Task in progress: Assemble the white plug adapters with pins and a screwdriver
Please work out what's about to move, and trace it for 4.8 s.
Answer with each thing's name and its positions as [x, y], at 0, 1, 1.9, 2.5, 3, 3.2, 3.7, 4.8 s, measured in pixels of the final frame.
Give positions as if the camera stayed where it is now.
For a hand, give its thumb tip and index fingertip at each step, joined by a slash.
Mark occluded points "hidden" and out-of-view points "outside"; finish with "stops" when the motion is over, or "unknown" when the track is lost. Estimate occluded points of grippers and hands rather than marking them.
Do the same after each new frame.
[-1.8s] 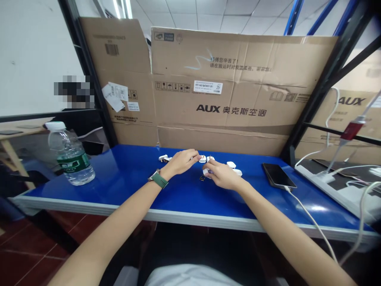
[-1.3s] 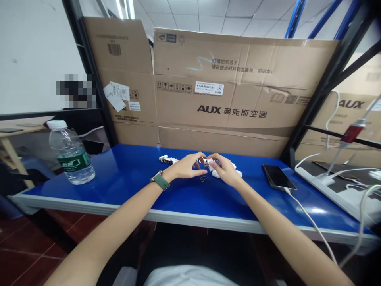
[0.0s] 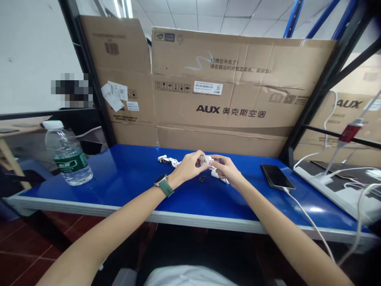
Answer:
white plug adapter cover: [207, 160] [204, 163] [203, 169] [203, 169] [204, 169] [201, 168] [193, 158] [205, 167]
left hand: [212, 166]/[207, 158] [208, 169]/[211, 155] [207, 171]/[208, 170] [206, 171]/[208, 170] [205, 170]/[206, 172] [203, 168]/[203, 169] [194, 164]/[197, 155] [207, 176]/[208, 165]
right hand: [210, 161]/[207, 159] [211, 165]/[206, 161] [208, 169]/[207, 169] [207, 169]/[207, 170] [209, 168]/[207, 168] [211, 167]/[210, 166] [204, 174]/[206, 175] [205, 170]/[207, 164]

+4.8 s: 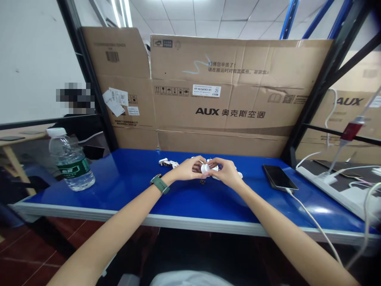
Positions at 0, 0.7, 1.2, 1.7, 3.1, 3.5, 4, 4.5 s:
white plug adapter cover: [205, 169] hidden hidden hidden [206, 191] stops
white plug base with pins: hidden [198, 168] [196, 170] [196, 169] [180, 162] stops
left hand: [208, 178]/[208, 167] [203, 173]/[203, 168] [198, 173]/[201, 167] [201, 171]/[202, 167] [201, 181]/[202, 178] [203, 196]/[205, 188] [204, 194]/[200, 186] [203, 195]/[201, 187]
right hand: [205, 172]/[207, 167] [214, 164]/[214, 162] [213, 167]/[215, 163] [213, 167]/[209, 162] [219, 183]/[216, 181] [216, 183]/[213, 182] [207, 188]/[204, 185] [206, 188]/[203, 190]

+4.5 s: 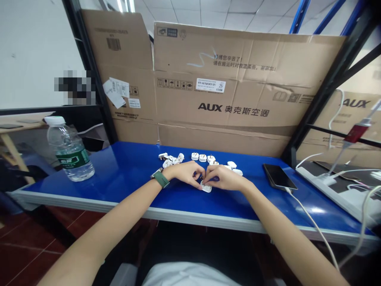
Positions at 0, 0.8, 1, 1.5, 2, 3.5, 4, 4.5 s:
white plug adapter cover: [207, 187] [207, 174] [210, 176] [217, 181] [222, 175] hidden hidden hidden
white three-pin plug adapter: [195, 156] [195, 156] [195, 156] [196, 156] [194, 159] [208, 187] stops
left hand: [202, 190]/[201, 183] [205, 177]/[204, 171] [200, 175]/[201, 171] [194, 162]/[198, 155] [193, 160]/[194, 160] [210, 197]/[209, 183] stops
right hand: [206, 184]/[203, 185] [206, 180]/[204, 173] [210, 183]/[209, 177] [214, 186]/[214, 178] [221, 180]/[218, 173] [220, 157]/[223, 166] [218, 155]/[220, 165] [215, 155]/[211, 164]

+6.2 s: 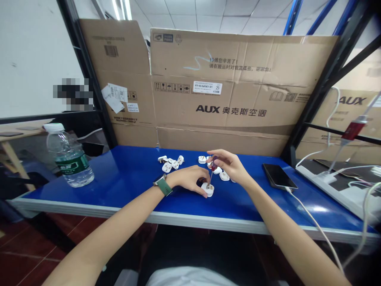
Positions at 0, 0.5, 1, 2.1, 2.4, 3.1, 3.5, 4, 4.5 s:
white three-pin plug adapter: [208, 189] [207, 189] [205, 174] [207, 166] [206, 171] [209, 165] [209, 161] stops
small screwdriver: [212, 170] [211, 170] [230, 180] hidden hidden [226, 182] [222, 181] stops
left hand: [208, 199]/[209, 188] [208, 198]/[209, 188] [207, 181]/[205, 174] [211, 180]/[205, 169] [199, 166]/[193, 167] [203, 170]/[203, 164] [206, 162]/[207, 160] [203, 163]/[204, 161] [203, 163]/[203, 162]
right hand: [214, 161]/[208, 154] [213, 163]/[209, 152] [215, 165]/[214, 163] [206, 168]/[208, 164] [204, 173]/[203, 171] [210, 160]/[209, 165] [211, 157]/[210, 160] [210, 158]/[207, 159] [209, 159]/[206, 160]

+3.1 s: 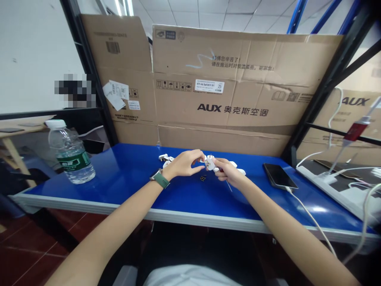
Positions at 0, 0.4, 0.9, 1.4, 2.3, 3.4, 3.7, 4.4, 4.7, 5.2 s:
white three-pin plug adapter: [210, 164] [210, 160] [210, 159] [209, 160] [211, 160] [212, 160] [211, 161] [218, 155] [212, 163] [209, 162]
left hand: [204, 168]/[204, 163] [207, 160]/[208, 159] [204, 161]/[205, 160] [204, 162]/[204, 161] [208, 159]/[206, 160] [208, 160]/[206, 160] [207, 159]/[205, 161] [203, 176]/[203, 177] [204, 167]/[206, 161] [208, 165]/[206, 157]
right hand: [210, 158]/[210, 164] [212, 156]/[211, 159] [211, 157]/[208, 157] [210, 158]/[207, 159] [211, 160]/[209, 156] [211, 162]/[208, 156] [211, 160]/[207, 156] [218, 154]/[214, 153] [210, 167]/[209, 158] [204, 169]/[207, 158]

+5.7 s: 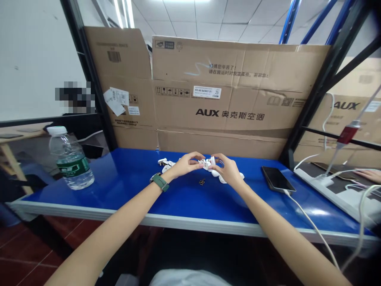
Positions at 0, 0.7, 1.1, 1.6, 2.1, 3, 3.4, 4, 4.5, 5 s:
white three-pin plug adapter: [209, 164] [215, 181] [215, 180] [215, 180] hidden hidden hidden hidden hidden hidden
white three-pin plug adapter: [211, 168] [211, 168] [211, 168] [210, 168] [202, 190] [205, 191] stops
left hand: [205, 167]/[205, 160] [187, 169]/[185, 166] [185, 164]/[183, 161] [185, 156]/[190, 158] [191, 158]/[196, 161] [205, 199]/[199, 189] [204, 198]/[200, 190] [204, 198]/[198, 191] [204, 198]/[208, 190] [204, 197]/[207, 190]
right hand: [209, 165]/[211, 158] [213, 184]/[210, 178] [213, 168]/[213, 165] [211, 170]/[212, 164] [205, 193]/[204, 187] [214, 161]/[217, 169] [212, 160]/[210, 161] [212, 159]/[211, 164] [213, 158]/[206, 158] [210, 163]/[203, 155]

